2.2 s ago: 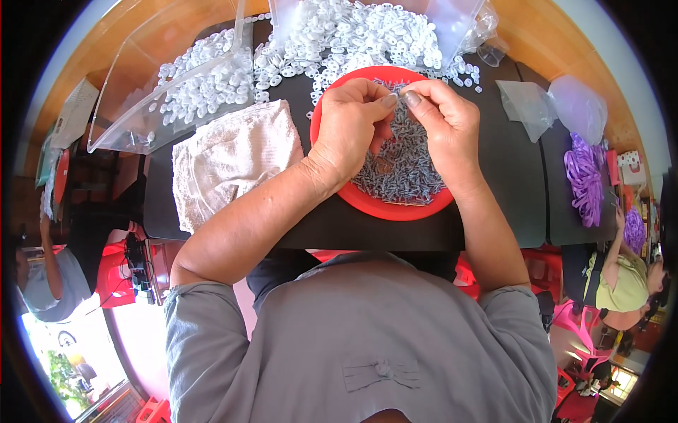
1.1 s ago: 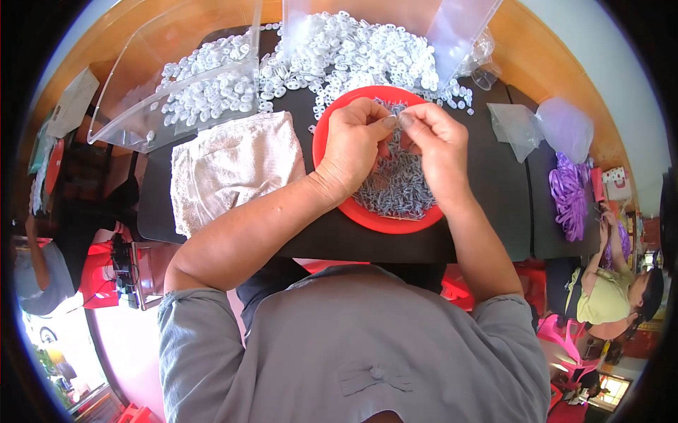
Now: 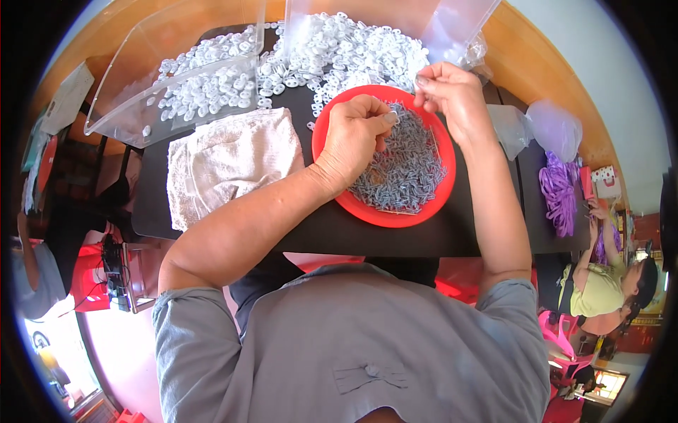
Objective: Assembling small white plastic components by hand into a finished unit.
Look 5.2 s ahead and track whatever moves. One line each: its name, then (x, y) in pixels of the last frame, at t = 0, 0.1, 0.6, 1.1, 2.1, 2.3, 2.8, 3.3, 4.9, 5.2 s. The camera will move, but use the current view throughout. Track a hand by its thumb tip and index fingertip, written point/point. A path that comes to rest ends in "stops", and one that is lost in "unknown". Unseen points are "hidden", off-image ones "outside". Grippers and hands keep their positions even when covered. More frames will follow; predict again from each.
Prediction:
white plastic cap piece: (417, 81) (414, 96) (409, 108) (402, 111) (402, 105) (407, 110) (404, 119) (401, 125) (405, 105) (404, 105)
left hand: (393, 118)/(391, 122) (394, 118)/(393, 123) (390, 111)/(392, 119) (388, 111)/(390, 117) (397, 111)/(394, 118) (407, 118)/(401, 113) (414, 137)/(411, 116) (412, 138)/(406, 123) (398, 113)/(396, 120) (397, 112)/(394, 120)
right hand: (419, 78)/(416, 79) (419, 92)/(414, 92) (415, 106)/(409, 102) (407, 109)/(402, 106) (411, 107)/(402, 114) (417, 107)/(407, 115) (413, 113)/(403, 124) (410, 118)/(399, 130) (416, 105)/(405, 111) (414, 103)/(406, 110)

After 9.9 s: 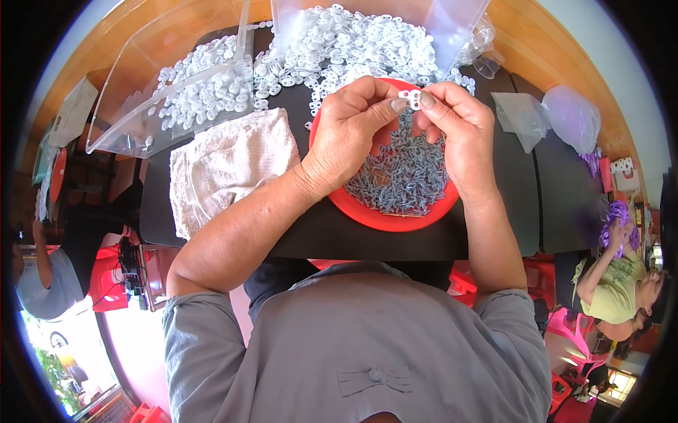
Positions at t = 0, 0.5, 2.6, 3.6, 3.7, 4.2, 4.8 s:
white plastic base piece: (405, 96) (402, 100) (468, 112) (469, 114) (470, 115) (470, 112) (445, 132)
white plastic cap piece: (415, 99) (410, 101) (468, 112) (469, 114) (470, 115) (470, 112) (445, 131)
left hand: (401, 102)/(400, 107) (398, 106)/(398, 112) (403, 117)/(400, 118) (405, 135)/(402, 129) (406, 136)/(403, 131) (410, 136)/(405, 130) (416, 149)/(419, 128)
right hand: (423, 96)/(415, 103) (418, 99)/(410, 108) (471, 107)/(475, 110) (471, 116)/(478, 116) (471, 116)/(477, 115) (471, 112)/(476, 112) (451, 128)/(454, 137)

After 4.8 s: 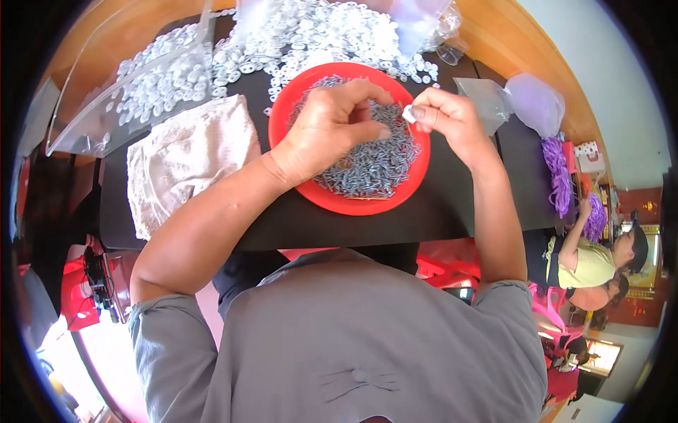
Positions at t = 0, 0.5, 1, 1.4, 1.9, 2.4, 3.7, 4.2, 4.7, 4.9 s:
white plastic base piece: (409, 114) (391, 127) (389, 129) (419, 96) hidden hidden hidden hidden hidden hidden
white plastic cap piece: (409, 113) (392, 126) (390, 127) (419, 96) hidden hidden hidden hidden hidden hidden
left hand: (380, 132)/(383, 111) (390, 144)/(394, 122) (392, 145)/(393, 125) (382, 138)/(379, 116) (359, 110)/(356, 100) (360, 110)/(358, 101) (366, 127)/(363, 121) (366, 128)/(364, 121) (362, 117)/(359, 111) (354, 85)/(349, 85)
right hand: (416, 110)/(418, 119) (401, 119)/(394, 127) (399, 123)/(393, 131) (428, 92)/(425, 99) (455, 13)/(452, 11) (345, 45)/(351, 35) (315, 53)/(308, 52) (317, 54)/(308, 53) (310, 53)/(306, 49) (342, 41)/(340, 40)

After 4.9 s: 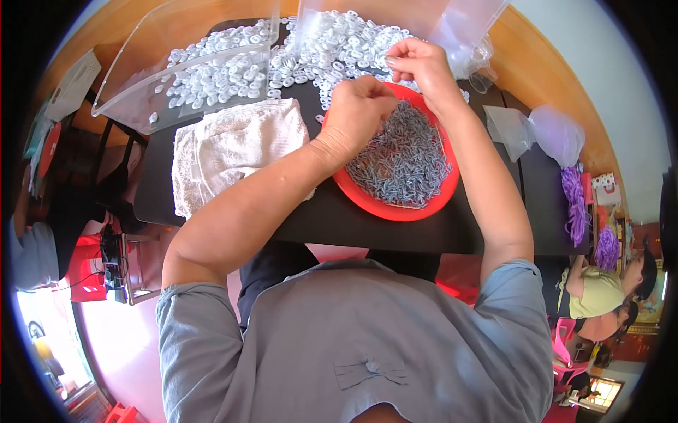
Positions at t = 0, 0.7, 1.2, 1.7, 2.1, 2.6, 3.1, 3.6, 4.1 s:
white plastic base piece: (389, 60) (406, 108) (405, 116) (404, 113) (402, 111) (402, 113) (403, 115) (408, 112) (401, 117)
left hand: (398, 104)/(393, 104) (401, 103)/(398, 110) (402, 110)/(400, 118) (399, 108)/(399, 111) (399, 107)/(399, 109) (399, 108)/(399, 109) (398, 111)/(397, 113) (406, 110)/(404, 117) (398, 113)/(395, 116)
right hand: (389, 63)/(386, 61) (415, 110)/(409, 103) (415, 139)/(416, 132) (410, 137)/(410, 128) (412, 122)/(412, 125) (419, 119)/(415, 119) (411, 120)/(408, 113) (414, 117)/(413, 113) (409, 144)/(413, 139)

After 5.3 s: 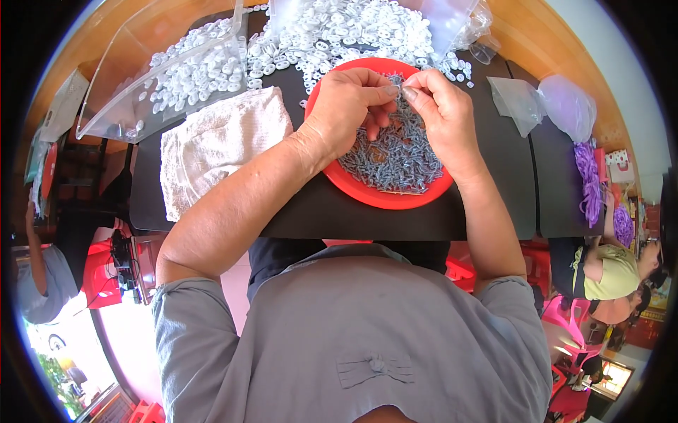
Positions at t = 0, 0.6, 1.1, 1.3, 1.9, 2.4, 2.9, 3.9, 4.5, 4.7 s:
white plastic base piece: (397, 90) (394, 82) (397, 89) (396, 91) hidden hidden (396, 91) (381, 69) (379, 77) (377, 71)
left hand: (394, 88)/(393, 94) (388, 81)/(388, 87) (394, 88)/(390, 93) (393, 91)/(389, 97) (400, 105)/(395, 106) (409, 116)/(404, 109) (397, 92)/(394, 96) (370, 70)/(376, 72) (369, 78)/(376, 80) (365, 72)/(374, 74)
right hand: (407, 88)/(409, 89) (409, 80)/(406, 78) (408, 87)/(408, 87) (406, 90)/(407, 90) (396, 56)/(395, 62) (364, 59)/(362, 55) (417, 56)/(412, 57) (372, 116)/(368, 102) (373, 123)/(365, 111) (368, 119)/(371, 113)

